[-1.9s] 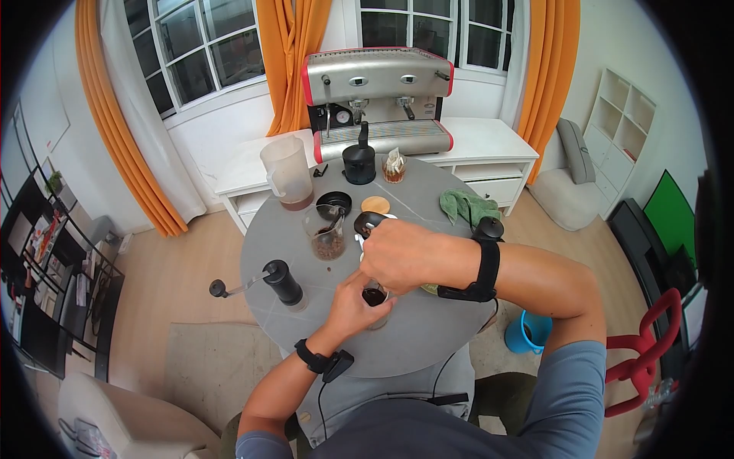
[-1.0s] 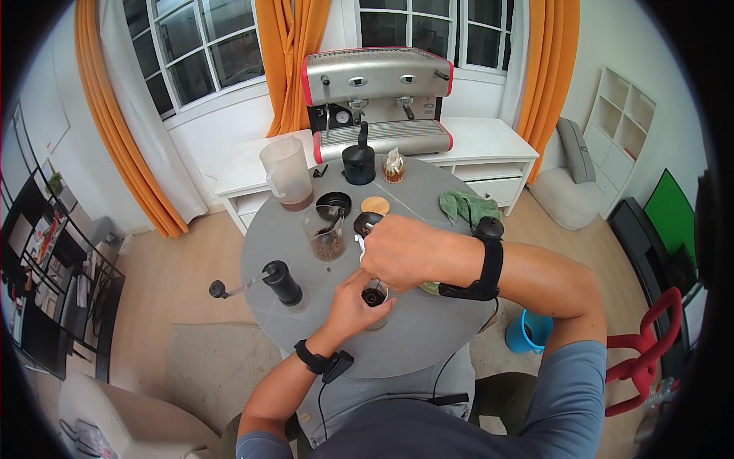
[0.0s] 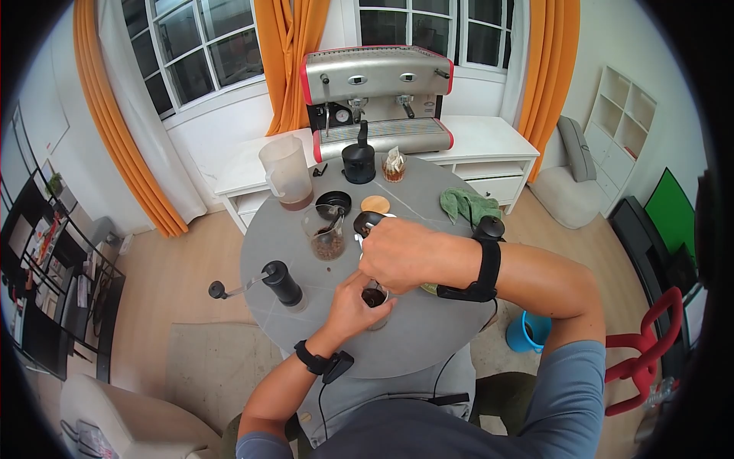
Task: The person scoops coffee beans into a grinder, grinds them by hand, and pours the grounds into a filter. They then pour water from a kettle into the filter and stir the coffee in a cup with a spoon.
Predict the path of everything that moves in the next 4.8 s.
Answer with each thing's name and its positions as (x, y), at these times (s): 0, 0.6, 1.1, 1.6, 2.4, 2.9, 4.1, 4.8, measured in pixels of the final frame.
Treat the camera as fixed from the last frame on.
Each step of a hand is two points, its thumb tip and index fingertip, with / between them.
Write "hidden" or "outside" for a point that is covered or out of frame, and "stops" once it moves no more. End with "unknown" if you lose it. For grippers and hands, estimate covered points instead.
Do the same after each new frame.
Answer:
black handheld milk frother: hidden hidden hidden (391, 271) (379, 266) (375, 270) (369, 282) (369, 283)
left hand: (392, 302)/(383, 281) (392, 303)/(383, 278) (393, 302)/(384, 277) (395, 308)/(374, 264) (393, 314)/(373, 270) stops
right hand: (394, 274)/(389, 265) (394, 276)/(389, 267) (398, 277)/(393, 269) (409, 272)/(409, 258) (410, 274)/(404, 263) (401, 278)/(402, 269) stops

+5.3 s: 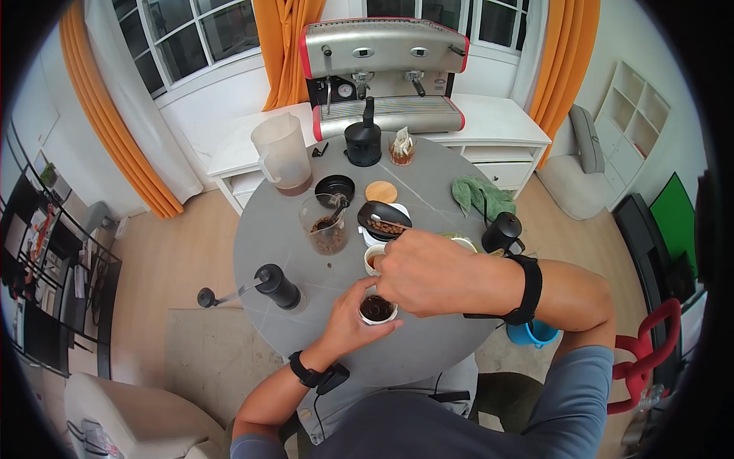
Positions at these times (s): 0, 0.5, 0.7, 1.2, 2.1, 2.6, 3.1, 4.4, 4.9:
black handheld milk frother: (377, 299) (378, 299) (377, 299) (378, 299) (393, 288) (430, 281) (439, 283) (449, 285) (446, 292)
right hand: (407, 291)/(409, 284) (408, 291)/(408, 283) (409, 291)/(409, 283) (411, 291)/(411, 283) (415, 284)/(412, 275) (442, 296)/(433, 270) (445, 300)/(437, 275) (451, 301)/(448, 278) (450, 307)/(447, 283)

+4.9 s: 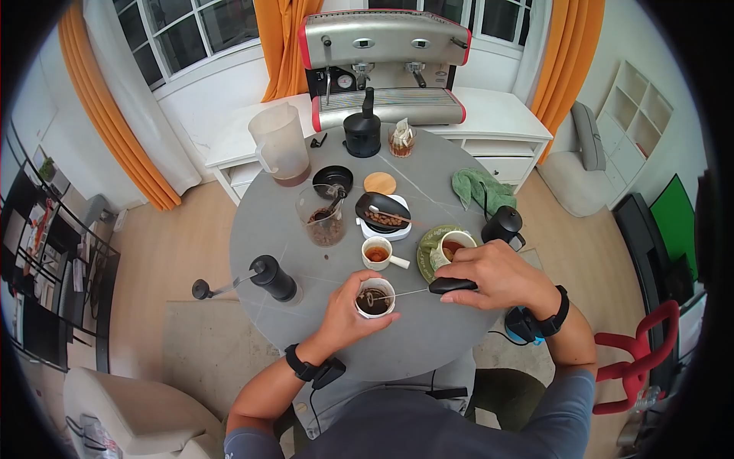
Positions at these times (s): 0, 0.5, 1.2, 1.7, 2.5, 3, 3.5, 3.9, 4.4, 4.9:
black handheld milk frother: (445, 286) (445, 285) (444, 283) (442, 279) (447, 278) (456, 284) (464, 279) (442, 182) (425, 195) (422, 198)
right hand: (449, 301)/(446, 277) (450, 302)/(446, 275) (447, 296)/(442, 268) (447, 300)/(440, 268) (453, 297)/(447, 272) (456, 292)/(447, 285) (462, 282)/(448, 285) (427, 175)/(429, 180) (417, 196)/(433, 193) (414, 202)/(427, 191)

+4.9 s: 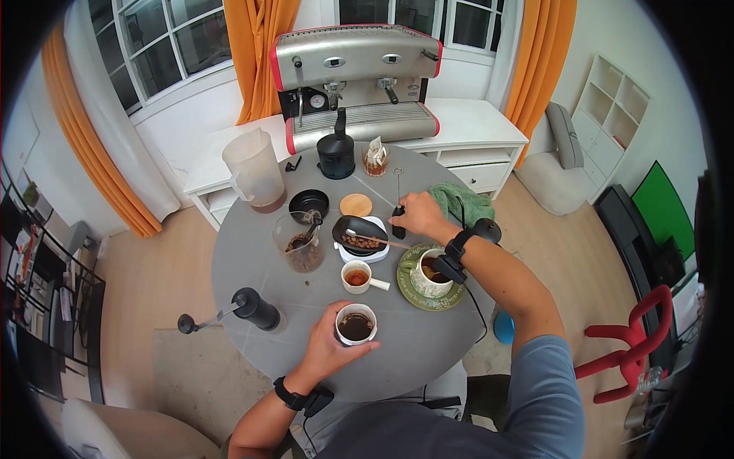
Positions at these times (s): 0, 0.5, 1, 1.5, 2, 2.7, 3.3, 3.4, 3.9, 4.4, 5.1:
white coffee filter cup: (355, 324) (355, 324) (355, 323) (347, 302) (347, 296) (352, 259) stops
small clear glass: hidden (345, 343) (347, 343) (345, 321) (341, 315) (348, 305) (349, 311) (347, 316) (338, 331) (337, 332) (346, 331)
green patterned saucer: (430, 281) (430, 281) (430, 281) (430, 281) (430, 281) (430, 281) (430, 281) (430, 281) (430, 281) (438, 299) (420, 337)
patterned ceramic coffee cup: (434, 273) (434, 273) (434, 273) (434, 273) (434, 273) (434, 273) (434, 273) (434, 273) (434, 273) (436, 280) (420, 326)
gold spoon: (448, 276) (448, 276) (448, 276) (448, 276) (448, 276) (448, 276) (448, 276) (448, 276) (448, 276) (456, 277) (440, 320)
right hand: (390, 222)/(403, 209) (406, 215)/(424, 199) (369, 342)/(356, 294) (352, 318)/(342, 274) (350, 314)/(338, 271) (349, 273)/(349, 229) (369, 274)/(371, 237) (398, 270)/(402, 242) (478, 283)/(476, 277) (459, 286)/(454, 276) (449, 324)/(443, 316)

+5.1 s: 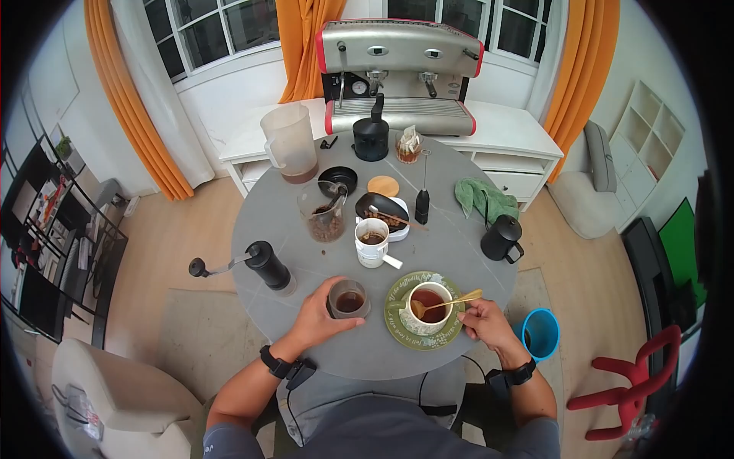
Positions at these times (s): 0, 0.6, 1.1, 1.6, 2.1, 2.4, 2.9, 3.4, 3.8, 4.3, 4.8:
small clear glass: (353, 302) (361, 303) (365, 294) (397, 282) (409, 283) (413, 285) (417, 285) (417, 286) (417, 287) (419, 287) (393, 271)
right hand: (457, 316)/(453, 307) (467, 310)/(458, 304) (467, 312)/(463, 296) (469, 312)/(467, 297) stops

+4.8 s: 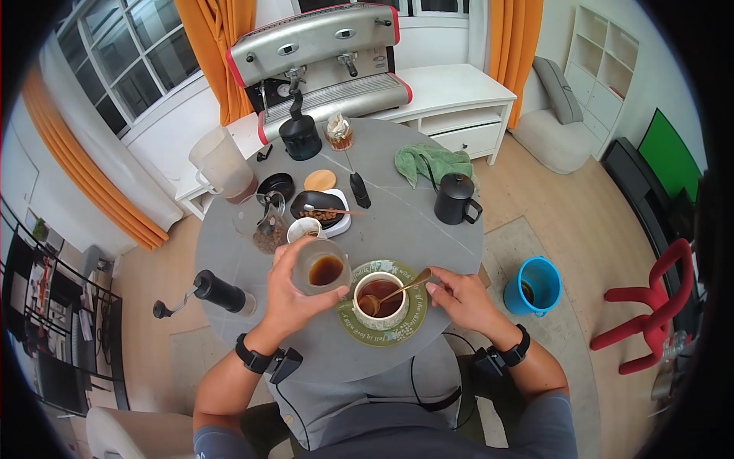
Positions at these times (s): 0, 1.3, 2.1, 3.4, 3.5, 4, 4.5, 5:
white coffee filter cup: (304, 231) (304, 231) (310, 236) (288, 225) (279, 230) (270, 253) stops
small clear glass: (321, 269) (286, 273) (282, 278) stops
left hand: (341, 291)/(317, 243) (303, 284)/(277, 255) (296, 259)/(329, 216) (290, 244)/(290, 205) (282, 248)/(281, 209) (272, 272)/(271, 234) (286, 267)/(265, 221) (349, 330)/(336, 294)
right hand: (430, 287)/(430, 272) (429, 288)/(428, 271) (430, 287)/(428, 273) (431, 287)/(431, 270) (430, 287)/(430, 270) (429, 289)/(427, 271) (427, 294)/(428, 270) (413, 281)/(408, 271)

